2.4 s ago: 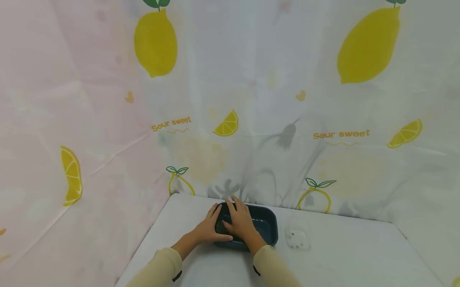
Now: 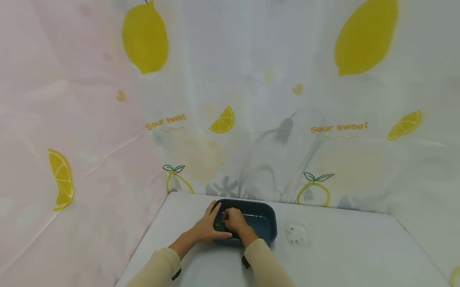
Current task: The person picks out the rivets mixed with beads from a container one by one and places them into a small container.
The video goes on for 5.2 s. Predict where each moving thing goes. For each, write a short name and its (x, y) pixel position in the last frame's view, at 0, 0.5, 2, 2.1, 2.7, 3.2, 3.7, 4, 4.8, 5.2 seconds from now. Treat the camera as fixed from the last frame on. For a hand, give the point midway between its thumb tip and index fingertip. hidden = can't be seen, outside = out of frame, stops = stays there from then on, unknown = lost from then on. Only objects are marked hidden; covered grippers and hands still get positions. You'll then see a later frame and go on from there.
small metal rivet: hidden hidden (240, 216) (244, 215) (256, 214) (256, 214) (272, 211) (287, 212) (306, 222) (305, 222)
right hand: (218, 222) (221, 226) (236, 218) (239, 215) (252, 214) (252, 214) (268, 212) (284, 212) (304, 221) (302, 221)

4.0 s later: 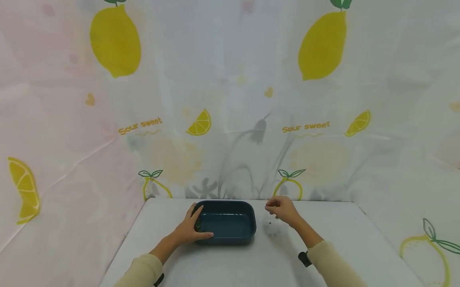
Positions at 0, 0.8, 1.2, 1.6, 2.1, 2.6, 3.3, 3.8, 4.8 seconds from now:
small metal rivet: (265, 208) (283, 216) (281, 215) (280, 218) (280, 219) (279, 218) (280, 217) hidden hidden
left hand: (203, 220) (203, 221) (203, 221) (203, 221) (203, 220) (202, 219) (196, 223) stops
right hand: (263, 208) (280, 215) (279, 215) (278, 218) (277, 218) (276, 218) (277, 216) (283, 213) (276, 205)

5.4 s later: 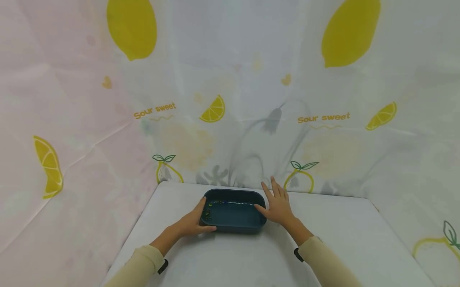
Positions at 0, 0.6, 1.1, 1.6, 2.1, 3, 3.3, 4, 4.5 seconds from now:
right hand: (255, 195) (231, 197) (214, 200) (206, 202) (206, 206) (205, 211) (207, 212) (212, 215) (210, 218)

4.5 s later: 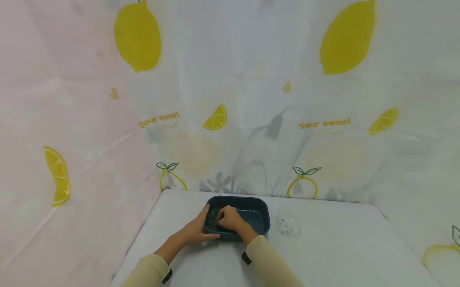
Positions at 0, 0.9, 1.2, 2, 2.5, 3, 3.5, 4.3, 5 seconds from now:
small metal rivet: (218, 222) (233, 213) (244, 210) (269, 207) (286, 210) (291, 213) (289, 215) (288, 214) hidden
right hand: (213, 225) (230, 214) (240, 210) (266, 207) (283, 209) (288, 214) (287, 215) (286, 214) (274, 198)

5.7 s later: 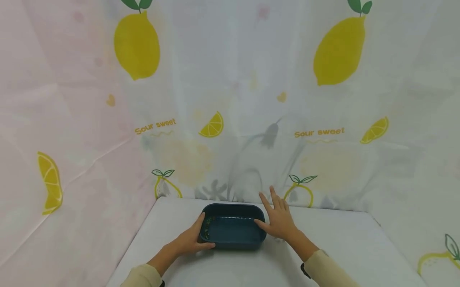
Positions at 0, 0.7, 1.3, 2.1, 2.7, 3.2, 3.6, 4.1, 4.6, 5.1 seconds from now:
right hand: (253, 207) (230, 210) (218, 214) (207, 220) (206, 221) (206, 221) (206, 221) (206, 224) stops

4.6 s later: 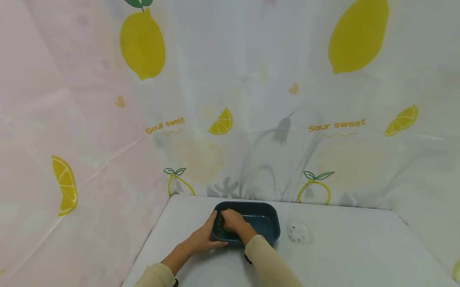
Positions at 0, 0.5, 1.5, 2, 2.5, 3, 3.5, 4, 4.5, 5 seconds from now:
small metal rivet: hidden hidden (238, 209) (250, 203) (264, 203) (277, 205) (295, 208) (303, 214) (307, 225) (304, 225)
right hand: (220, 224) (221, 223) (233, 211) (245, 204) (260, 205) (273, 205) (291, 209) (300, 215) (303, 225) (301, 226)

